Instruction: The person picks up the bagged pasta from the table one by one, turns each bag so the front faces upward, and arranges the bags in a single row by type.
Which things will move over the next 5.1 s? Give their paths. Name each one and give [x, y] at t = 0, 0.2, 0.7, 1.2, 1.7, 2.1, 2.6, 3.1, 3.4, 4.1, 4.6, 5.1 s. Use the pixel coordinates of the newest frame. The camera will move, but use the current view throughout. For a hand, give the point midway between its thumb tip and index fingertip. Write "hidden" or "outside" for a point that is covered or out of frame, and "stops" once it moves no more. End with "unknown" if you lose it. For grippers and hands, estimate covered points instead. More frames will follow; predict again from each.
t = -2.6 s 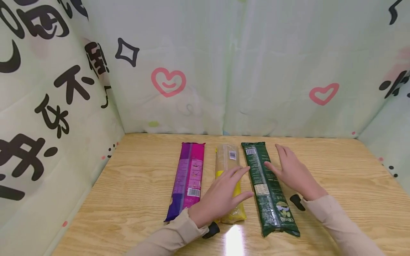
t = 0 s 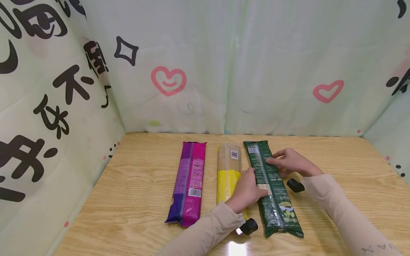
green Olivoila pasta bag: [269, 185] [269, 185] [271, 185] [275, 183] [276, 180] [275, 180] [275, 179] [274, 178] [272, 176] [273, 173] [274, 174] [278, 174]
left hand: [265, 178] [265, 178] [265, 179] [267, 176] [271, 171] [276, 172] [279, 172] [276, 171] [272, 169] [271, 166] [273, 167] [275, 168]
right hand: [273, 158] [274, 158] [275, 158] [278, 153] [279, 150] [279, 149] [277, 149] [277, 148] [277, 147] [280, 144] [277, 144] [283, 141]

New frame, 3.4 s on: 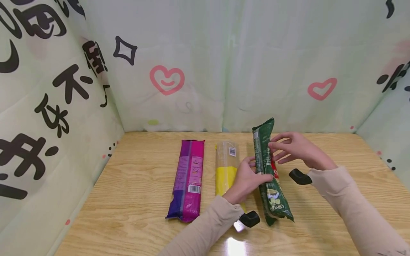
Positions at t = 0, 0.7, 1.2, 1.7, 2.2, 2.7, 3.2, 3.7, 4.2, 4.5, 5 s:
green Olivoila pasta bag: [269, 171] [270, 168] [271, 169] [275, 169] [275, 166] [273, 164] [274, 163] [275, 164] [275, 165] [273, 164] [272, 161]
right hand: [274, 144] [276, 141] [274, 141] [279, 137] [279, 134] [279, 133] [280, 134] stops

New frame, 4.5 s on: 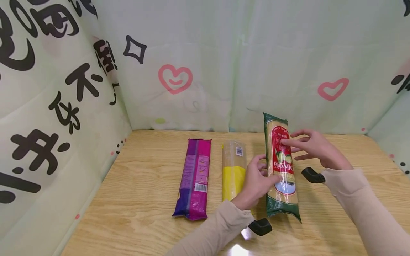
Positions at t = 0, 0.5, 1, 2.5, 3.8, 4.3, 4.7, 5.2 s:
green Olivoila pasta bag: [281, 164] [280, 162] [283, 163] [287, 170] [288, 177] stops
left hand: [279, 164] [278, 160] [279, 161] [283, 171] [287, 176] [282, 173] [275, 169] [261, 162]
right hand: [291, 137] [291, 135] [293, 135] [292, 140] [291, 149] [294, 148] [289, 146] [281, 143]

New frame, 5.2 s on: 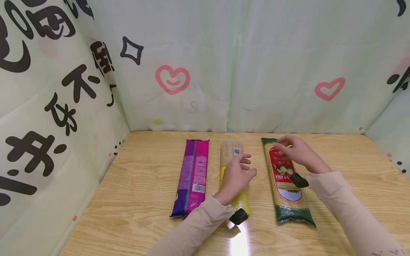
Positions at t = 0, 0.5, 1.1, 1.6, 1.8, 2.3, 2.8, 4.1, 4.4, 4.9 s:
left hand: [258, 162] [242, 159] [231, 160] [227, 162] [226, 163] [227, 164] [229, 166] [231, 167] [231, 166] [232, 163]
right hand: [278, 143] [271, 145] [259, 148] [253, 152] [252, 154] [248, 156] [246, 157] [244, 158] [245, 157] [245, 152]

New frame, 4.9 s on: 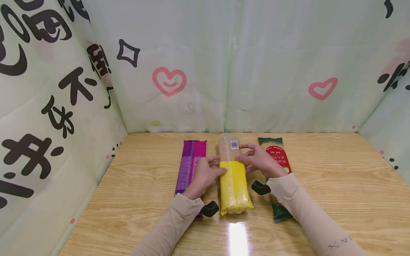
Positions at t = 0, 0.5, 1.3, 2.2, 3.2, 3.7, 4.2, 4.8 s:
yellow and clear pasta bag: [234, 172] [234, 171] [233, 169] [232, 166] [234, 162] [235, 163] stops
left hand: [229, 163] [233, 160] [240, 161] [233, 159] [232, 156] stops
right hand: [242, 151] [242, 150] [241, 147] [244, 144] [245, 143] stops

